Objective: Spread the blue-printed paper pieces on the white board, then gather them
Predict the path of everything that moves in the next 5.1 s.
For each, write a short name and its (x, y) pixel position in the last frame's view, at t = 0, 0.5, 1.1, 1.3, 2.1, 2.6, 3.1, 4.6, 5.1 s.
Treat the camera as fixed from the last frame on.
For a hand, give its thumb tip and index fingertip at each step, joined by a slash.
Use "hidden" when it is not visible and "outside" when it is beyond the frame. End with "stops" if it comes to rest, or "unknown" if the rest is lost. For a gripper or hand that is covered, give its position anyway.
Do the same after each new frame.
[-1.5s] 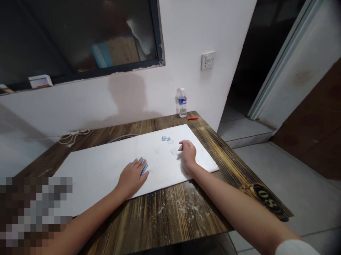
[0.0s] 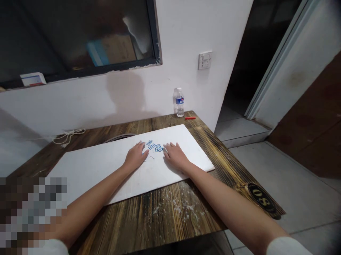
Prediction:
blue-printed paper pieces: (155, 147) (168, 157) (161, 158) (159, 157) (152, 156) (152, 155) (138, 156) (149, 151) (140, 162)
left hand: (148, 150)/(146, 143) (167, 164)/(171, 160) (155, 164)/(151, 151) (174, 160)/(170, 146) (157, 163)/(149, 151) (164, 167)/(170, 164) (141, 168)/(132, 156) (160, 160)/(157, 148) (144, 179)/(144, 169)
right hand: (165, 153)/(162, 146) (180, 142)/(174, 139) (177, 143)/(171, 143) stops

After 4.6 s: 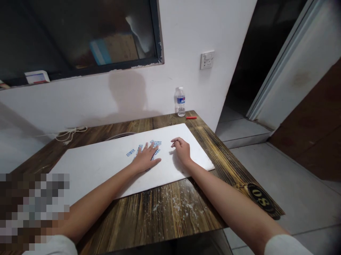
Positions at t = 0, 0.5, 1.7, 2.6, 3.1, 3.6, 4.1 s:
blue-printed paper pieces: (149, 149) (140, 160) (155, 163) (159, 166) (159, 165) (158, 156) (155, 156)
left hand: (160, 158)/(158, 146) (144, 177)/(145, 167) (142, 176)/(146, 171) (152, 169)/(152, 155) (150, 177)/(150, 161) (157, 161)/(156, 149) (154, 163)/(155, 154)
right hand: (177, 143)/(171, 143) (177, 143)/(171, 143) (177, 144)/(171, 143) (176, 144)/(171, 143) (168, 153)/(164, 156) (168, 150)/(161, 150) (158, 162)/(154, 158)

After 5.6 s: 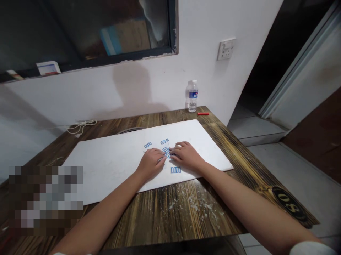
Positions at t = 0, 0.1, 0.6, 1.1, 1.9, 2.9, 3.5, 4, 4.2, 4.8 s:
blue-printed paper pieces: (167, 152) (167, 152) (167, 152) (170, 154) (171, 153) (173, 156) stops
left hand: (166, 158)/(168, 158) (166, 159)/(169, 155) (166, 160)/(167, 149) (168, 162)/(168, 147) (165, 158)/(167, 156) (169, 165)/(173, 160) (169, 170)/(174, 160) (171, 178)/(176, 158) (170, 169)/(174, 155) (169, 167)/(171, 151)
right hand: (171, 158)/(169, 153) (171, 158)/(168, 152) (171, 158)/(168, 149) (170, 166)/(166, 145) (171, 165)/(168, 145) (180, 151)/(181, 150) (179, 154)/(178, 154) (181, 154)/(178, 146) (182, 149)/(180, 146) (181, 149)/(179, 152)

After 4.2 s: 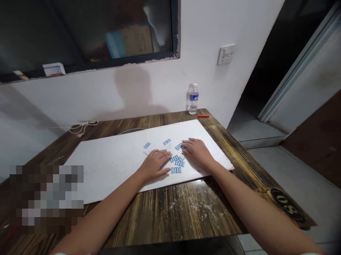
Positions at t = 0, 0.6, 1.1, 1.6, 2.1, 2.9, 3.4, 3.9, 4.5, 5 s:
left hand: (171, 170)/(174, 156) (170, 167)/(172, 152) (169, 165)/(170, 151) unknown
right hand: (183, 150)/(180, 147) (182, 150)/(180, 153) (182, 149)/(180, 152) (182, 149)/(180, 153) (182, 149)/(180, 152) (182, 149)/(181, 152) (181, 151)/(177, 150) (177, 160)/(174, 149) (181, 156)/(179, 143) (184, 150)/(182, 142)

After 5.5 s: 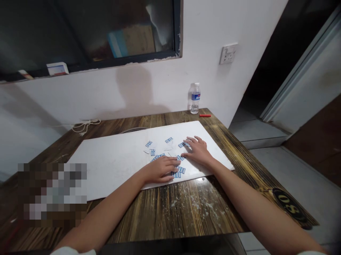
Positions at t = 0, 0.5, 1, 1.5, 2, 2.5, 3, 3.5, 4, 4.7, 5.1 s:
blue-printed paper pieces: (174, 158) (173, 157) (173, 155) (173, 155) (173, 155) (173, 155) (171, 156) (168, 156) stops
left hand: (173, 179)/(182, 173) (174, 179)/(183, 167) (174, 181)/(182, 163) (174, 181)/(183, 164) (174, 181)/(184, 168) (174, 175)/(180, 160) (167, 157)/(165, 147) (153, 149)/(148, 143) (154, 163)/(154, 154) (151, 162)/(151, 156) (155, 168)/(157, 156)
right hand: (182, 155)/(183, 141) (187, 146)/(187, 139) (191, 145)/(191, 146) (191, 152)/(190, 151) (189, 156)/(185, 153) (187, 158)/(182, 149) (186, 156)/(183, 149) stops

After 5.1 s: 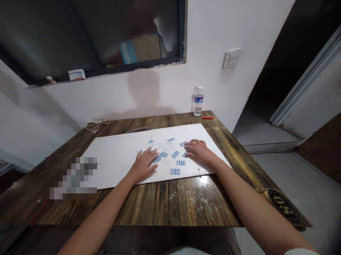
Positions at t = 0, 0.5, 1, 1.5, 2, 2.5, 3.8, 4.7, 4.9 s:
left hand: (157, 164)/(159, 154) (157, 166)/(159, 161) (160, 168)/(164, 153) (161, 176)/(168, 164) (156, 162)/(157, 152) (146, 156)/(146, 152) (149, 161)/(151, 155) (147, 160)/(149, 157) (147, 160)/(149, 156)

